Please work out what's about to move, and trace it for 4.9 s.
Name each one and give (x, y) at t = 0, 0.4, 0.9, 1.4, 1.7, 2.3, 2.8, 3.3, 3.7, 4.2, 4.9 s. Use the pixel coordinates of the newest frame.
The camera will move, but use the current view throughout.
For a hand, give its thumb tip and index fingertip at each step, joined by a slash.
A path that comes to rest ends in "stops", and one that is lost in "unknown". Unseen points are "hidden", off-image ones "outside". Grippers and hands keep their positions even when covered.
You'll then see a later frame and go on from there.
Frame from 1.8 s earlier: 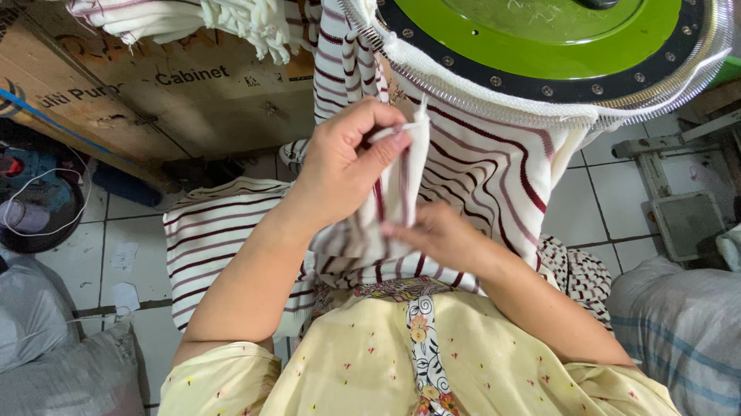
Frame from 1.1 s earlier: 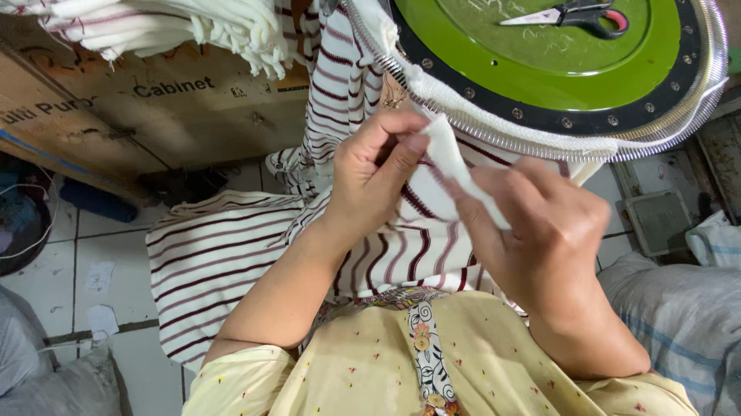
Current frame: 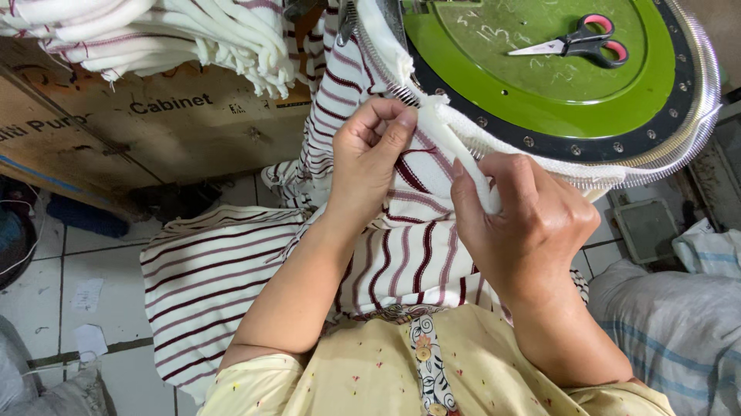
white knit garment with maroon stripes: (399, 231) (401, 231) (404, 233) (408, 230) (416, 232) (425, 244) (420, 249) (427, 251) (456, 246) stops
thin white fabric strip: (677, 150) (677, 150) (677, 150) (677, 150) (677, 150) (677, 150) (677, 150) (677, 150) (733, 174) (703, 174) (659, 160)
round needle dial of green linking machine: (544, 52) (544, 52) (548, 49) (542, 44) (542, 45) (533, 43) (530, 42) (528, 38) (542, 29) stops
left hand: (411, 116)/(410, 115) (397, 121)/(415, 109) (427, 134)/(437, 121) (440, 134)/(443, 124) (449, 146)/(457, 138) (495, 178)/(505, 165) (504, 181)/(518, 168) (515, 179)/(521, 162) (561, 194)/(515, 148) (628, 171)/(634, 150) (631, 158)/(633, 137)
right hand: (462, 167)/(489, 178) (492, 177)/(514, 185) (506, 181)/(533, 192) (520, 210)/(525, 210) (537, 206)/(549, 206) (541, 181)/(557, 190) (515, 174)/(530, 188) (530, 188)/(552, 197) (585, 182)/(599, 170) (657, 173)/(688, 172) (633, 157)/(653, 151)

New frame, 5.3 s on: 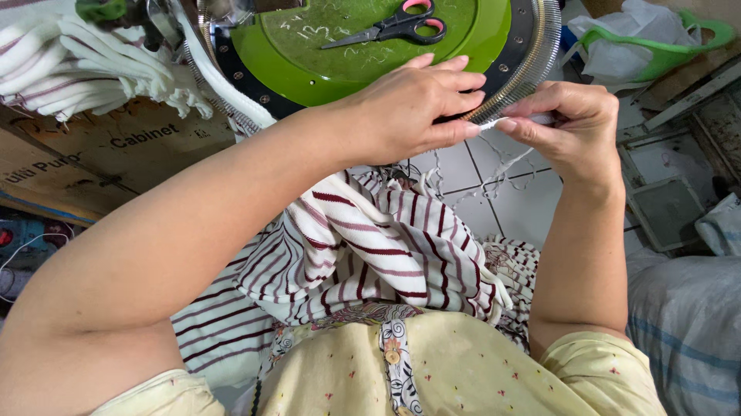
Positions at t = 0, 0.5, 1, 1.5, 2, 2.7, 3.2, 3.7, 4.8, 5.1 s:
white knit garment with maroon stripes: (365, 248) (365, 248) (365, 248) (365, 248) (365, 248) (330, 251) (230, 224) (259, 262) (229, 260) (232, 252)
thin white fabric strip: (491, 124) (530, 94) (536, 73) (530, 73) (537, 80) (436, 153) stops
round needle dial of green linking machine: (370, 29) (370, 29) (370, 29) (370, 29) (370, 29) (353, 33) (329, 71) stops
left hand: (467, 132)/(481, 102) (507, 108)/(514, 69) (520, 86)/(525, 32) (526, 81)/(532, 27) (532, 80)/(546, 25) (513, 51)/(538, 22) (323, 206)/(328, 188) (234, 199)/(218, 176) (241, 158)/(240, 154) (240, 147)/(221, 146)
right hand: (500, 126)/(516, 120) (530, 101)/(541, 89) (544, 71)/(557, 61) (547, 61)/(552, 53) (552, 56)/(557, 51) (296, 188)/(294, 163) (406, 217)/(401, 204) (351, 214)/(331, 196) (212, 159)/(212, 163) (243, 164)/(245, 171)

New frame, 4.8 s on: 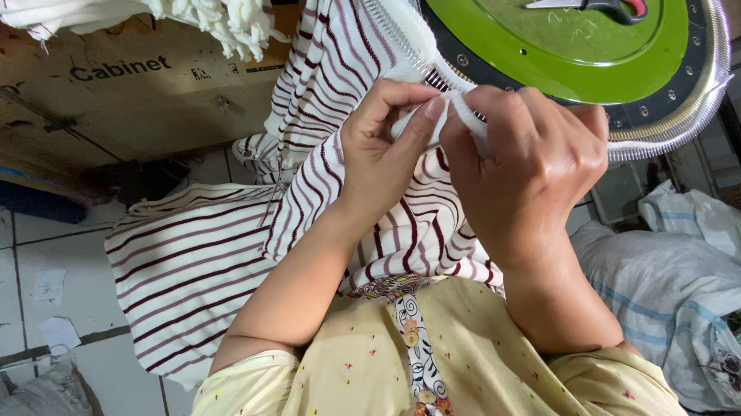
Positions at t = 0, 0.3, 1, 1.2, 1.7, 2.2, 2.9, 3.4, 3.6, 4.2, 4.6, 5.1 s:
white knit garment with maroon stripes: (405, 225) (412, 217) (426, 213) (427, 213) (420, 211) (423, 209) (425, 212) (470, 235) (494, 241) (517, 244) (515, 249) (493, 205)
left hand: (436, 110)/(432, 105) (443, 98)/(429, 93) (429, 92)/(444, 84) (437, 94)/(449, 86) (449, 102)/(459, 80) (445, 101)/(455, 83) (449, 93)/(469, 70) (546, 136)/(601, 109) (586, 138)/(668, 102) (633, 117)/(732, 45) (636, 109)/(719, 39) (606, 152)/(674, 118)
right hand: (459, 109)/(477, 116) (495, 120)/(507, 130) (500, 120)/(517, 140) (518, 108)/(533, 134) (499, 131)/(519, 148) (506, 120)/(524, 135) (513, 139)/(533, 150) (552, 168)/(576, 170) (593, 165)/(597, 160) (598, 132)/(601, 131) (602, 129)/(602, 128) (609, 133)/(627, 108)

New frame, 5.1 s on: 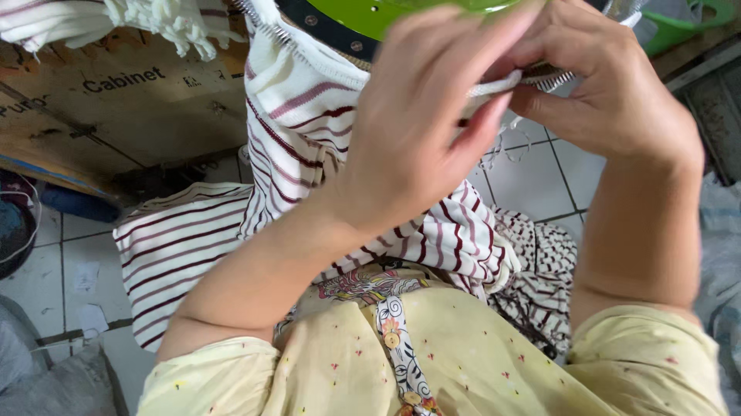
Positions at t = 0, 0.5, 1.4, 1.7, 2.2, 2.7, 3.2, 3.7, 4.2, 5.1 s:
white knit garment with maroon stripes: (324, 162) (317, 161) (310, 165) (314, 157) (307, 147) (303, 158) (333, 177) (302, 181) (327, 204) (252, 194)
left hand: (472, 111)/(476, 56) (416, 103)/(403, 98) (423, 124)/(406, 127) (424, 120)/(411, 124) (427, 131)/(409, 132) (278, 118)/(295, 118) outside (214, 87)/(192, 61) (351, 141)/(336, 134) (287, 87)/(279, 77)
right hand: (501, 98)/(507, 67) (426, 111)/(480, 82) (355, 54)/(384, 45) (352, 65)/(387, 48) (358, 61)/(399, 44) (341, 136)/(338, 124) (335, 145)/(346, 109) (358, 202)/(361, 189) (424, 178)/(435, 167) (272, 89)/(277, 80)

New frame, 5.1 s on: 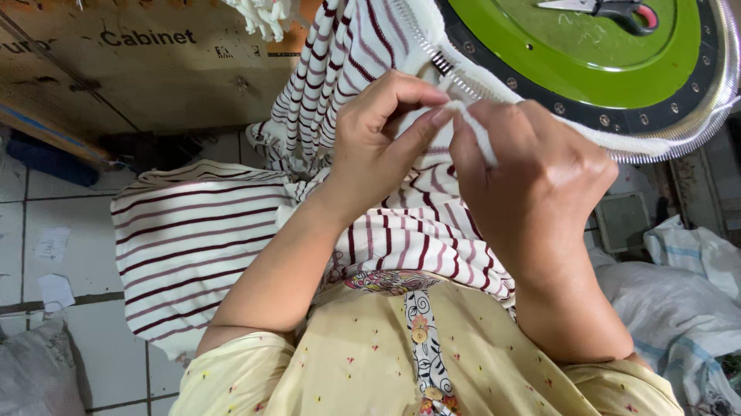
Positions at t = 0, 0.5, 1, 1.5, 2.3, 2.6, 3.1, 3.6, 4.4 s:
white knit garment with maroon stripes: (399, 214) (399, 208) (423, 204) (459, 210) (515, 244) (524, 244) (562, 252) (498, 218) (498, 279)
left hand: (447, 112)/(441, 101) (444, 84)/(436, 81) (449, 78)/(451, 75) (483, 108)/(502, 103) (660, 162)/(666, 142) (663, 148)/(670, 128) (681, 145)/(685, 128) (508, 206)/(496, 195) (567, 180)/(577, 164)
right hand: (460, 120)/(477, 116) (479, 99)/(493, 101) (567, 200)/(576, 190) (594, 187)/(614, 193) (617, 172)/(612, 166) (613, 167)/(605, 165) (652, 169)/(680, 167) (574, 166)/(614, 139) (646, 149)/(695, 143)

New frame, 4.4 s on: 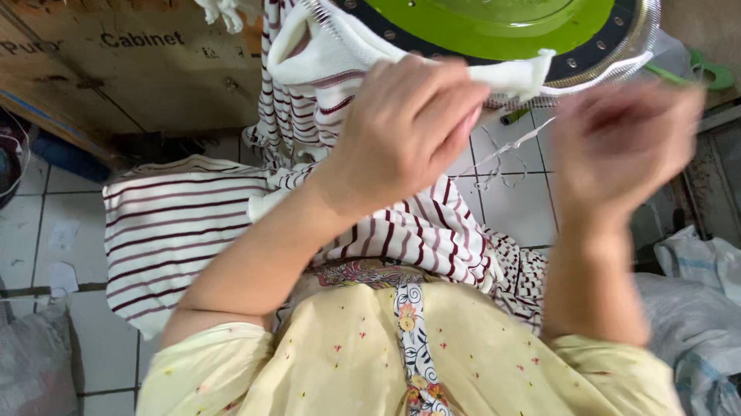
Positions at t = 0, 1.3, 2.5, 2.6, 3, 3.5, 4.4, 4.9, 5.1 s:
white knit garment with maroon stripes: (399, 225) (430, 201) (424, 183) (423, 183) (404, 175) (392, 172) (373, 162) (365, 152) (372, 140)
left hand: (466, 122)/(468, 101) (553, 74)/(601, 21) (523, 86)/(526, 63) (499, 90)/(521, 71) (422, 63)/(457, 37) (408, 62)/(413, 32) (369, 43)/(366, 29) (373, 45)/(363, 26) (377, 45)/(373, 23)
right hand: (563, 101)/(605, 89) (534, 111)/(523, 109) (529, 106)/(569, 63) (520, 110)/(556, 67) (477, 109)/(517, 71) (475, 87)/(518, 58) (429, 42)/(456, 24) (396, 52)/(440, 33) (397, 48)/(443, 33)

